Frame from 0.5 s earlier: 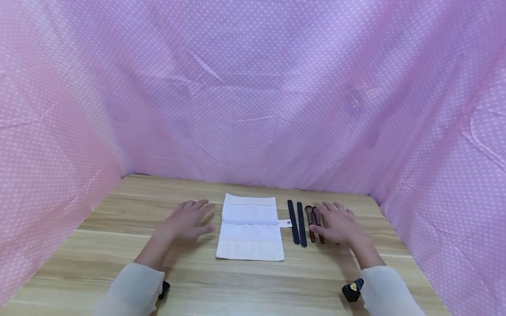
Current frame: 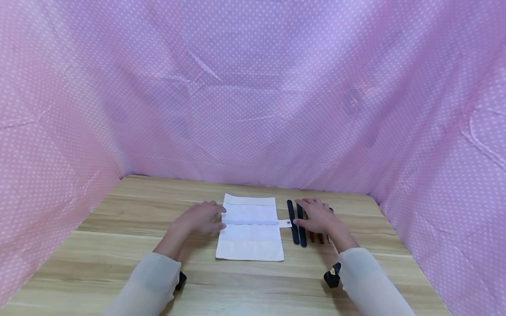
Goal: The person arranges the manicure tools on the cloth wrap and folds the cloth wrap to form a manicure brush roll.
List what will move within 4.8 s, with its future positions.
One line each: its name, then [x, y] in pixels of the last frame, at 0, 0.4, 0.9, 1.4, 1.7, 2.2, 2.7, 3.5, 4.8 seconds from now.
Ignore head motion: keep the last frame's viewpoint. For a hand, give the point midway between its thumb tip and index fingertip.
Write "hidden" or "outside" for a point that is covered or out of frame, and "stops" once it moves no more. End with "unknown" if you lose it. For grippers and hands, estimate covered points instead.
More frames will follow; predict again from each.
black nail file: [293, 222] [293, 222] [293, 222] [293, 222] [293, 222] [293, 220] [293, 221] [293, 219] [275, 188]
right hand: [294, 212] [289, 210] [288, 208] [286, 210] [286, 209] [286, 209] [288, 209] [289, 207] [275, 166]

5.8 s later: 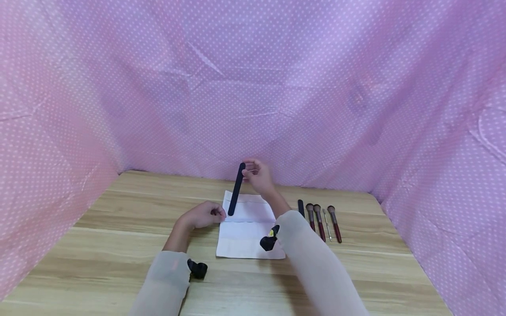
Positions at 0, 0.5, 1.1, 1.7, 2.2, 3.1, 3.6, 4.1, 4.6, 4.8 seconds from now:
black nail file: [236, 190] [237, 193] [234, 197] [232, 203] [231, 207] [228, 217] [227, 223] stops
right hand: [240, 168] [242, 171] [239, 179] [236, 186] [234, 190] [228, 202] [227, 208] [227, 208] [245, 195] [258, 193]

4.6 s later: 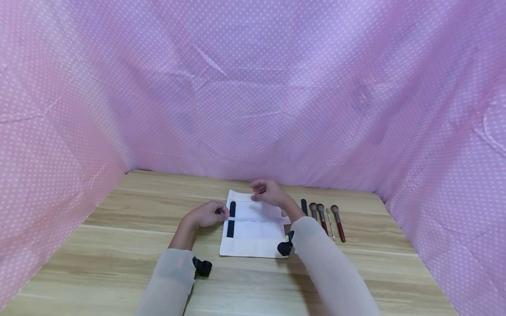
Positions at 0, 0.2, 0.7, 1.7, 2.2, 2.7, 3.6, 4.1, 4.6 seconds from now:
black nail file: [304, 208] [304, 208] [304, 208] [306, 220] [306, 221] [305, 216] [302, 201] [288, 194] [269, 190]
left hand: [223, 219] [223, 220] [223, 220] [224, 219] [223, 220] [223, 221] [240, 213] [240, 220] [237, 222]
right hand: [249, 194] [261, 192] [293, 194] [300, 206] [300, 207] [301, 197] [303, 177] [290, 171] [271, 167]

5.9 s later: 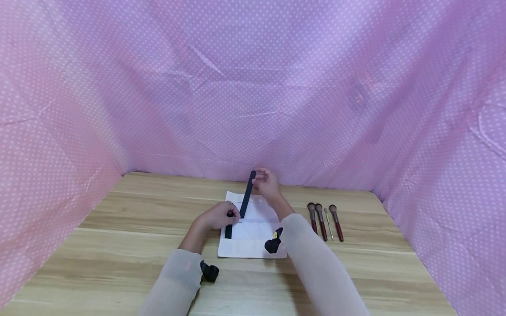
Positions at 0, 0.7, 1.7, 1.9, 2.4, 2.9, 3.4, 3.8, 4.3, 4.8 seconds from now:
black nail file: [247, 197] [244, 201] [243, 209] [243, 212] [242, 217] [242, 220] [242, 222] stops
right hand: [251, 177] [247, 184] [243, 192] [243, 196] [242, 200] [242, 205] [241, 208] [241, 209] [239, 210] [252, 199]

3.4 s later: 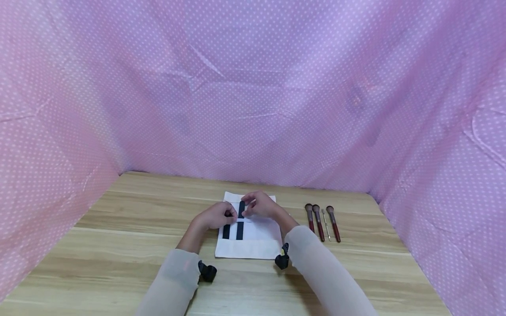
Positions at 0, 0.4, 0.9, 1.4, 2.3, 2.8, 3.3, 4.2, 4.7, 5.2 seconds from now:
red-handled brush: [310, 221] [310, 221] [310, 221] [310, 221] [312, 223] [310, 222] [305, 222] [303, 214] [294, 205] [283, 201]
left hand: [232, 222] [232, 222] [233, 223] [233, 223] [233, 224] [233, 223] [233, 223] [236, 220] [244, 220] [249, 223]
right hand: [239, 209] [239, 210] [238, 210] [250, 200] [307, 208] [303, 212] [296, 216] [293, 208] [285, 198] [275, 195]

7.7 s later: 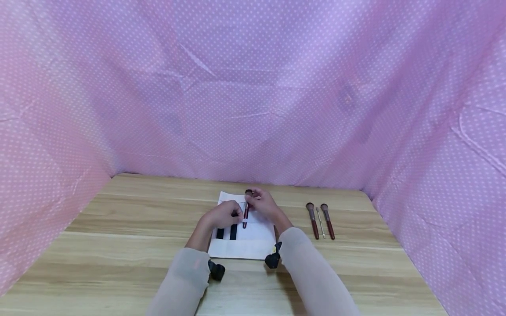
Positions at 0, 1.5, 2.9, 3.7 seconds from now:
red-handled brush: [247, 209] [245, 221] [244, 225] [244, 225]
left hand: [238, 222] [238, 221] [240, 221] [248, 216]
right hand: [243, 197] [245, 208] [263, 199] [301, 200]

